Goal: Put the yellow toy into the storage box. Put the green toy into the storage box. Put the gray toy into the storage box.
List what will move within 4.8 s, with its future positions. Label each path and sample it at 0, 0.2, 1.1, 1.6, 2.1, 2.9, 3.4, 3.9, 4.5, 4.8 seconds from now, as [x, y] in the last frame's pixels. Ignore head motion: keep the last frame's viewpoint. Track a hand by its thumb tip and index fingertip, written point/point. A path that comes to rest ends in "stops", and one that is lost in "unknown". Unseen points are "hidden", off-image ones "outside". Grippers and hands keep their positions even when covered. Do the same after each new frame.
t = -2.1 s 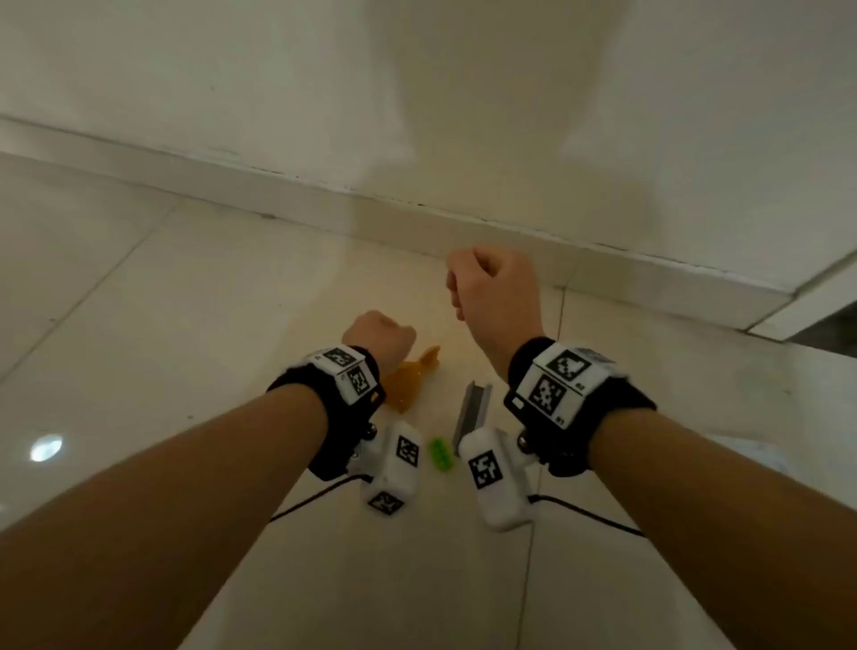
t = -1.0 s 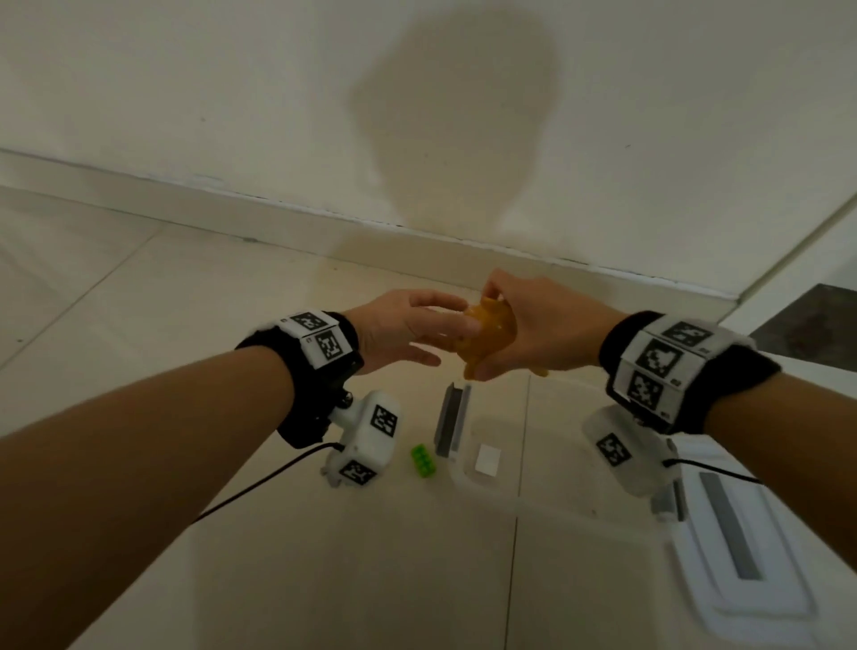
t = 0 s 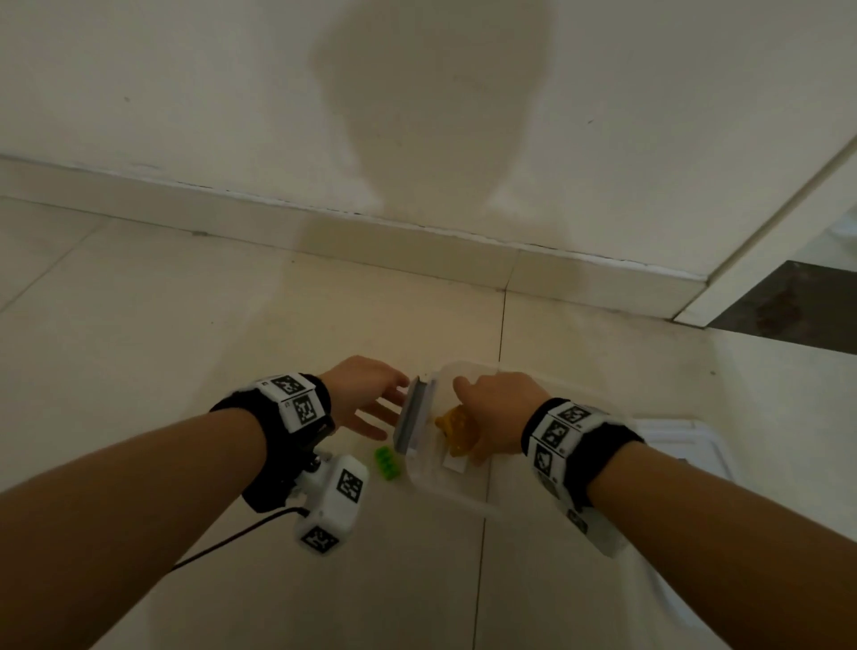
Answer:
green toy brick: [388, 462] [388, 462] [369, 346] [498, 384] [543, 480] [546, 460] stops
flat gray toy with eyes: [313, 476] [313, 476] [313, 476] [313, 476] [313, 476] [313, 476] [337, 424] [366, 362] [524, 480] [521, 498]
left hand: [402, 383]/[410, 392] [378, 427]/[381, 418] [384, 359]/[371, 324] [488, 380]/[469, 331] [442, 401]/[422, 371] unknown
right hand: [474, 458]/[466, 395] [482, 421]/[506, 403] [441, 337]/[456, 352] [492, 386]/[493, 394] [538, 486]/[560, 467] [497, 415]/[526, 427] [446, 391]/[482, 405] [409, 345]/[428, 352] [538, 453]/[544, 460] [534, 472]/[548, 478]

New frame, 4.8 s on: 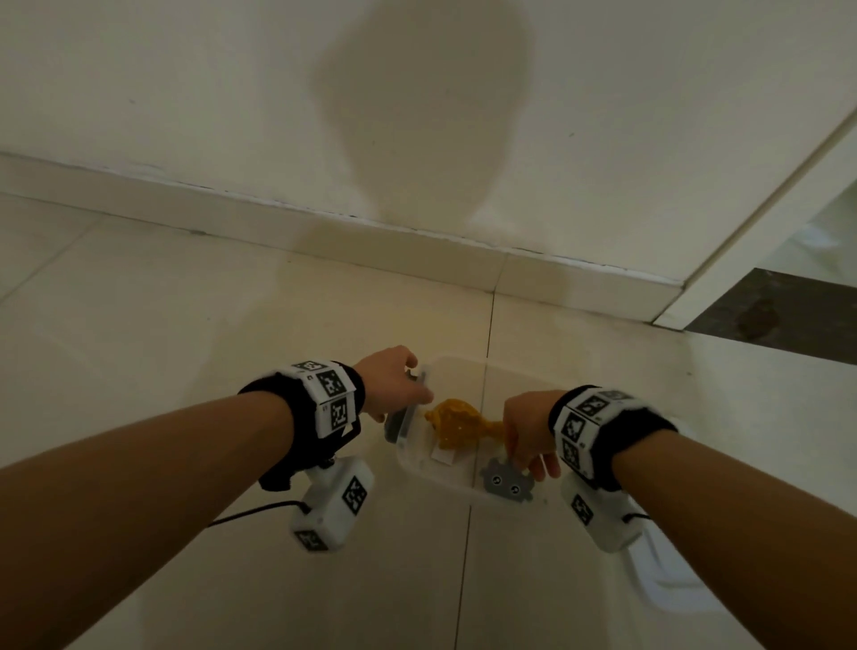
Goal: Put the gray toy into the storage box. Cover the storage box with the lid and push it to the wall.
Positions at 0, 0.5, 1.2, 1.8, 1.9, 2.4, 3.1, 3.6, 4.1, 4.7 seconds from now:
clear storage box with gray latches: [498, 437] [498, 437] [498, 437] [498, 437] [498, 437] [498, 437] [498, 437] [498, 437] [498, 437] [490, 458]
white lid with gray handle: [676, 520] [676, 520] [676, 520] [669, 503] [673, 478] [544, 366] [472, 427] [480, 428] stops
left hand: [433, 394]/[412, 363] [430, 402]/[417, 372] [446, 368]/[434, 362] [433, 373]/[420, 393] [435, 373]/[420, 393] [409, 363]/[391, 390] [397, 379]/[386, 400] [410, 406]/[377, 411] [411, 400]/[385, 409] [413, 400]/[383, 411]
right hand: [517, 462]/[530, 468] [513, 454]/[528, 461] [658, 453]/[676, 447] [638, 487]/[664, 451] [650, 464]/[677, 433] [518, 374]/[536, 343] [475, 419]/[472, 407] [507, 384]/[520, 369] [568, 440]/[587, 454] [563, 446]/[588, 458]

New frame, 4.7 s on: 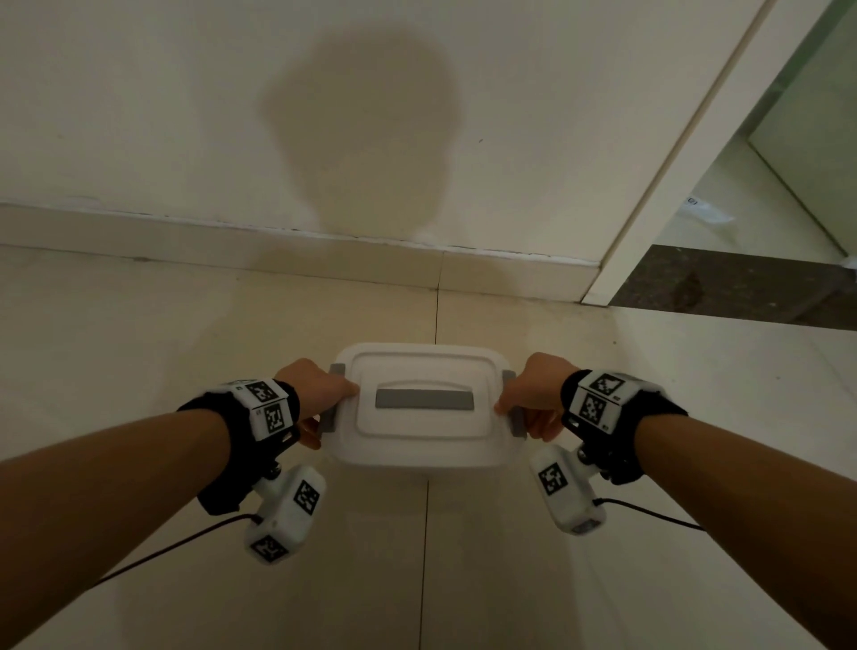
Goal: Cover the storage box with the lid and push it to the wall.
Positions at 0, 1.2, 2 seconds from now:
clear storage box with gray latches: [424, 423] [438, 287] [439, 292]
white lid with gray handle: [424, 402] [441, 257] [440, 267]
left hand: [360, 387]/[334, 401] [370, 258]/[382, 253] [374, 267]/[372, 254]
right hand: [496, 411]/[519, 419] [497, 278]/[502, 287] [503, 266]/[523, 270]

